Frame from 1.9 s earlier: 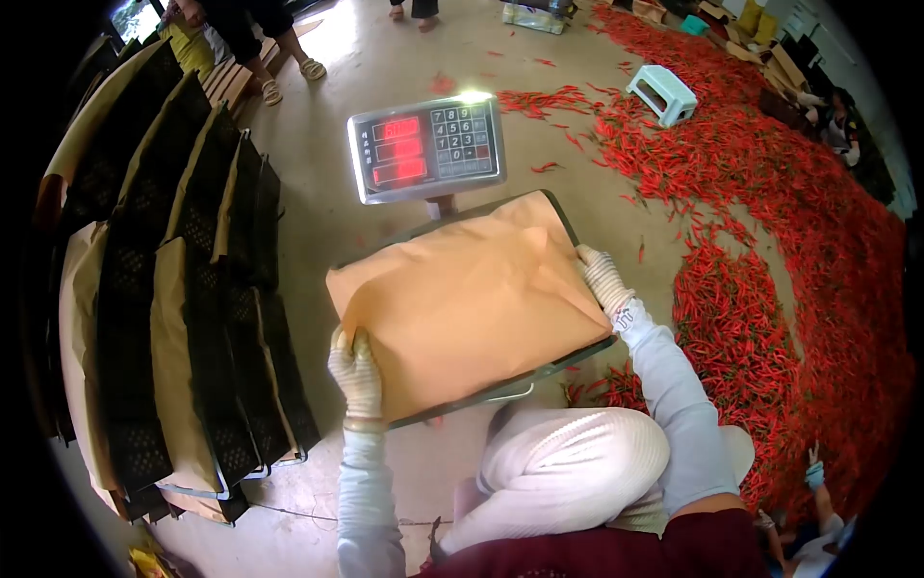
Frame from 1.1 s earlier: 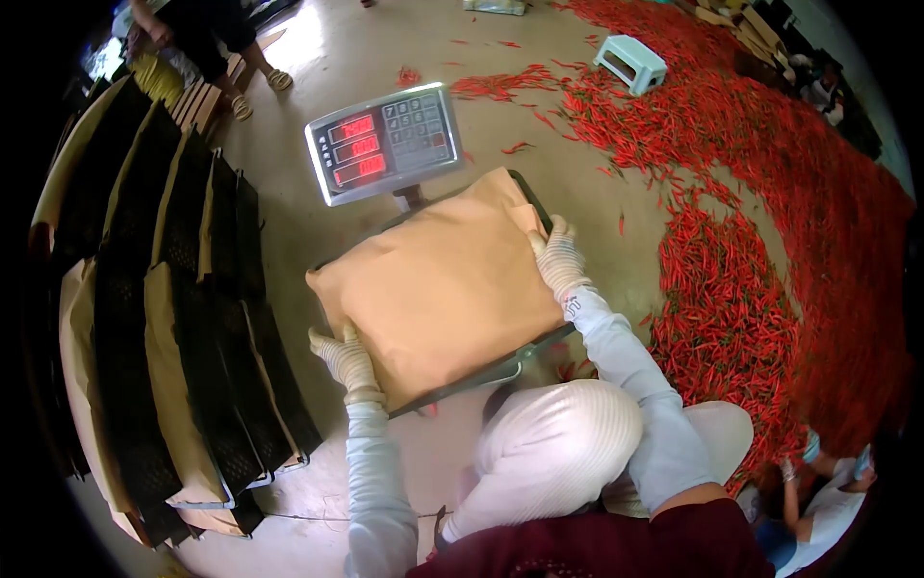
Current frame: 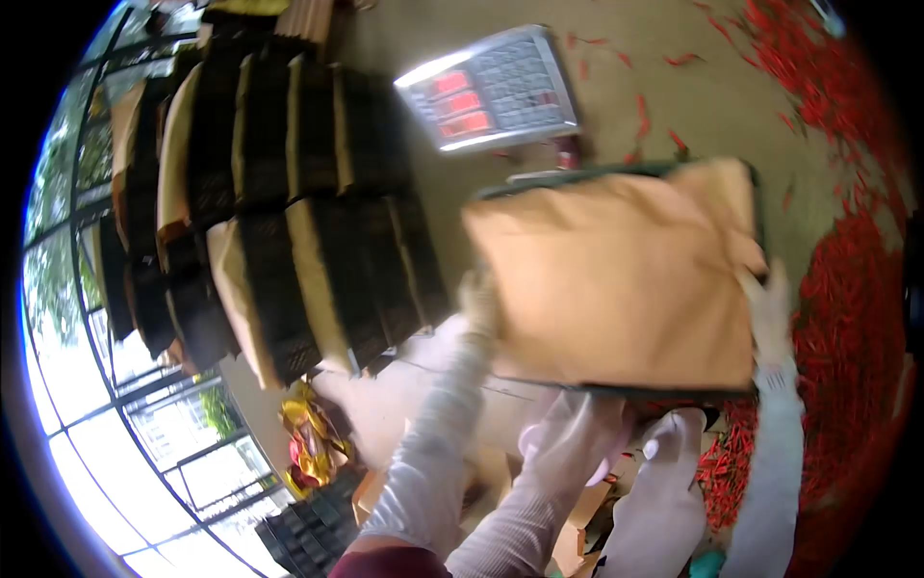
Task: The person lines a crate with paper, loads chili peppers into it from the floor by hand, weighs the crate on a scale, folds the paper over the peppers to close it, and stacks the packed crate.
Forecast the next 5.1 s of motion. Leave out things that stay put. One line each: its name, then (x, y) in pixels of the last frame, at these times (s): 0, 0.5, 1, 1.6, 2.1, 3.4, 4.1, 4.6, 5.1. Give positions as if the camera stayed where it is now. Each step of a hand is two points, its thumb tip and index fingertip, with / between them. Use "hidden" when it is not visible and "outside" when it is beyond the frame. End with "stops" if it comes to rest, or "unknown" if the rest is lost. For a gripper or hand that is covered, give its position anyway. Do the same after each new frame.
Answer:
packed crate covered with brown paper: (618, 282) outside outside (227, 340) (256, 313) (269, 295) (273, 295) (213, 311) (218, 309)
left hand: (500, 278)/(496, 281) outside/(540, 532) (309, 485)/(323, 459) (231, 406)/(241, 404) (251, 377)/(258, 374) (217, 315)/(219, 311) (207, 313)/(201, 300) (204, 335)/(196, 314) (309, 400)/(315, 380)

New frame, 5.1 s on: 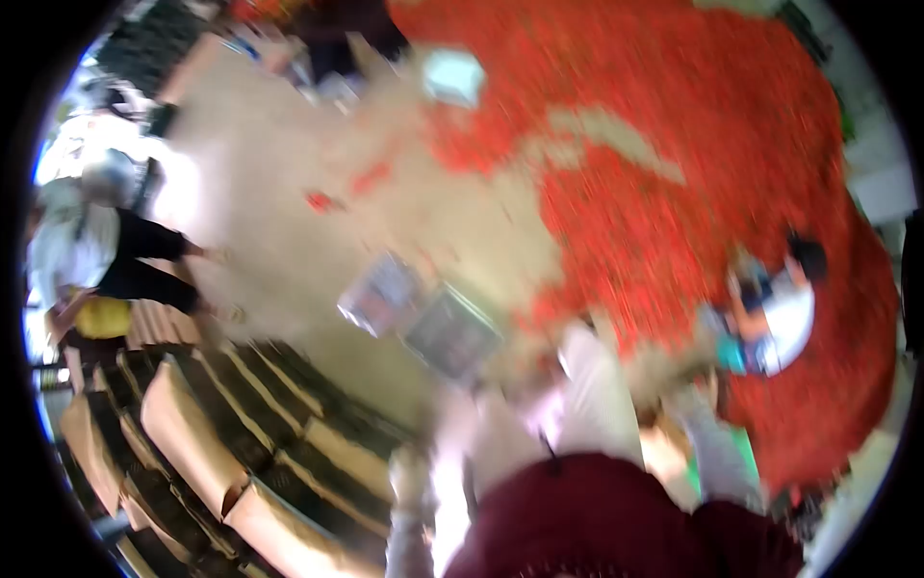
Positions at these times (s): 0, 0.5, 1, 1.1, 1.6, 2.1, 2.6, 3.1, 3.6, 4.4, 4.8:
left hand: (434, 480)/(427, 472) (506, 453)/(501, 450) (551, 469)/(546, 466) (549, 466)/(544, 462) (575, 322)/(571, 318) (566, 482)/(560, 480) (535, 473)/(532, 471) unknown
right hand: (668, 437)/(670, 431) (702, 368)/(699, 367) (735, 345)/(732, 343) (743, 340)/(740, 338) (793, 352)/(793, 357) (755, 303)/(751, 305) (689, 363)/(685, 359) (561, 415)/(557, 415) (566, 378)/(562, 377) (575, 394)/(572, 396) (586, 347)/(589, 347)

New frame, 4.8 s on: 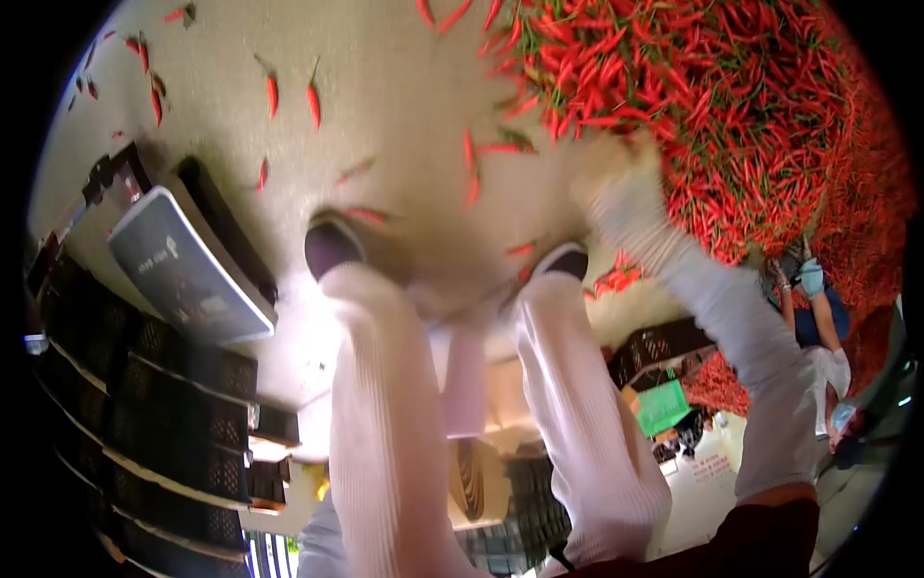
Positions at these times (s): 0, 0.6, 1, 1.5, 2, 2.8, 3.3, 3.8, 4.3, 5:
digital platform scale: (180, 260) (180, 260) (180, 260) (175, 267) (180, 264) (186, 154) (129, 243) (96, 223) stops
open crate lined with brown paper: (506, 417) (506, 417) (506, 417) (506, 417) (506, 417) (506, 417) (506, 417) (506, 417) (506, 417) (534, 374)
right hand: (553, 209)/(561, 208) (261, 197)/(244, 187) (543, 82)/(523, 46) (156, 146)/(142, 135) (228, 228)/(217, 201) (144, 140)/(173, 72) (712, 295)/(714, 288) (574, 358)/(586, 350) (529, 437)/(524, 432) (476, 425)/(475, 413)

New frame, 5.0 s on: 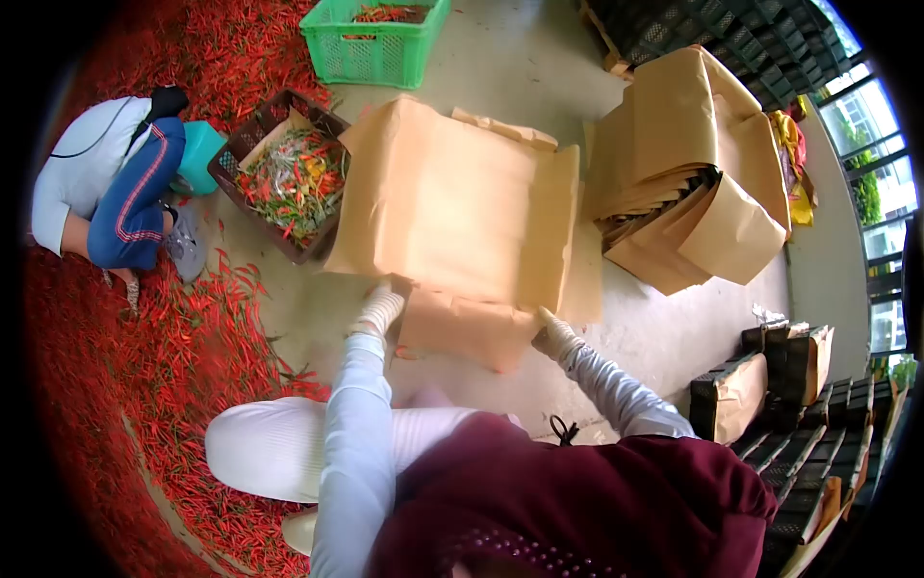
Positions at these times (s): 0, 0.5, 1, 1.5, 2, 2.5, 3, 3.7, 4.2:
open crate lined with brown paper: (465, 224) (457, 220) (445, 190) (348, 213) (230, 241) (161, 393) (189, 574) outside outside
left hand: (397, 288)/(400, 289) (406, 301)/(398, 271) (424, 198)/(405, 159) (339, 232)/(328, 224) (186, 317)/(192, 315) (171, 471)/(146, 460) outside outside outside
right hand: (538, 308)/(529, 312) (566, 302)/(563, 301) (575, 309)/(569, 301) (508, 307)/(499, 296) (415, 288)/(409, 273) (287, 356)/(275, 337) (224, 502)/(217, 498) outside outside

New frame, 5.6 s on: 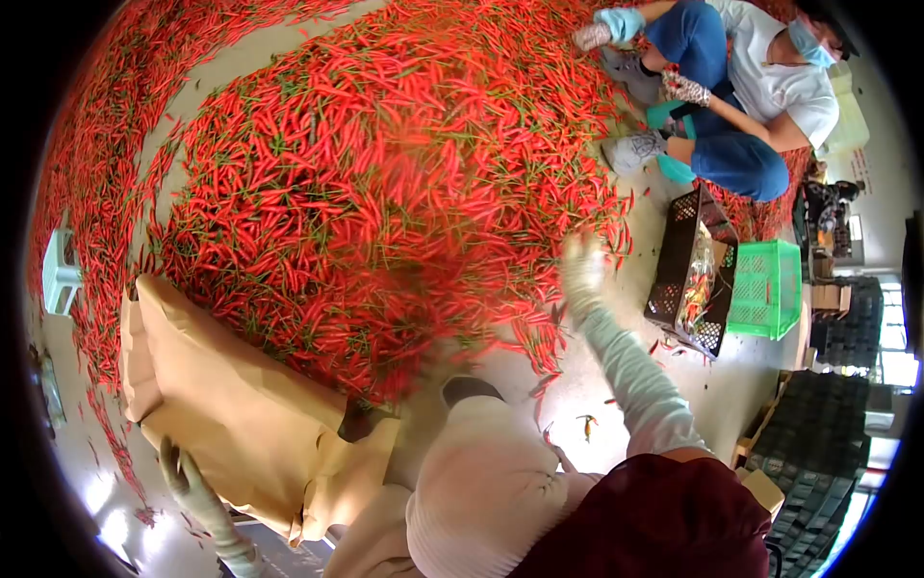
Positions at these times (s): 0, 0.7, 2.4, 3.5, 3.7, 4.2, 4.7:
handful of red chili peppers: hidden (454, 191) (181, 402) (205, 376) (205, 376) (205, 376) hidden
handful of red chili peppers: hidden hidden hidden (399, 317) (392, 317) (389, 288) (228, 384)
left hand: (183, 451)/(164, 435) (413, 170)/(380, 163) (207, 429)/(181, 416) (294, 291)/(264, 295) (314, 291)/(284, 310) (359, 275)/(332, 274) (205, 437)/(184, 412)
right hand: (570, 238)/(577, 231) (497, 180)/(478, 183) (186, 309)/(183, 308) (504, 299)/(501, 282) (462, 280)/(456, 266) (423, 263)/(411, 246) (229, 412)/(216, 359)

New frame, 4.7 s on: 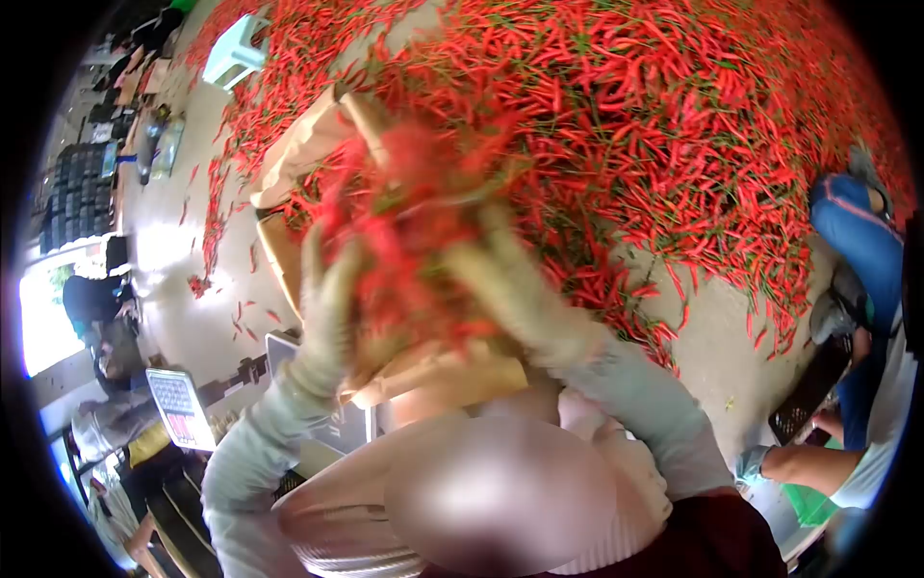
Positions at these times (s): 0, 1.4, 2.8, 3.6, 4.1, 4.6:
handful of red chili peppers: hidden hidden (608, 78) (629, 84) (639, 114) (515, 118)
left hand: (342, 270)/(328, 231) (563, 114)/(532, 97) (523, 17)/(487, 7) (622, 98)/(611, 75) (626, 140)/(612, 114) (520, 185)/(485, 83)
right hand: (406, 262)/(415, 199) (610, 198)/(628, 159) (700, 82)/(703, 114) (659, 141)/(665, 101) (690, 126)/(664, 126) (603, 193)/(617, 154)

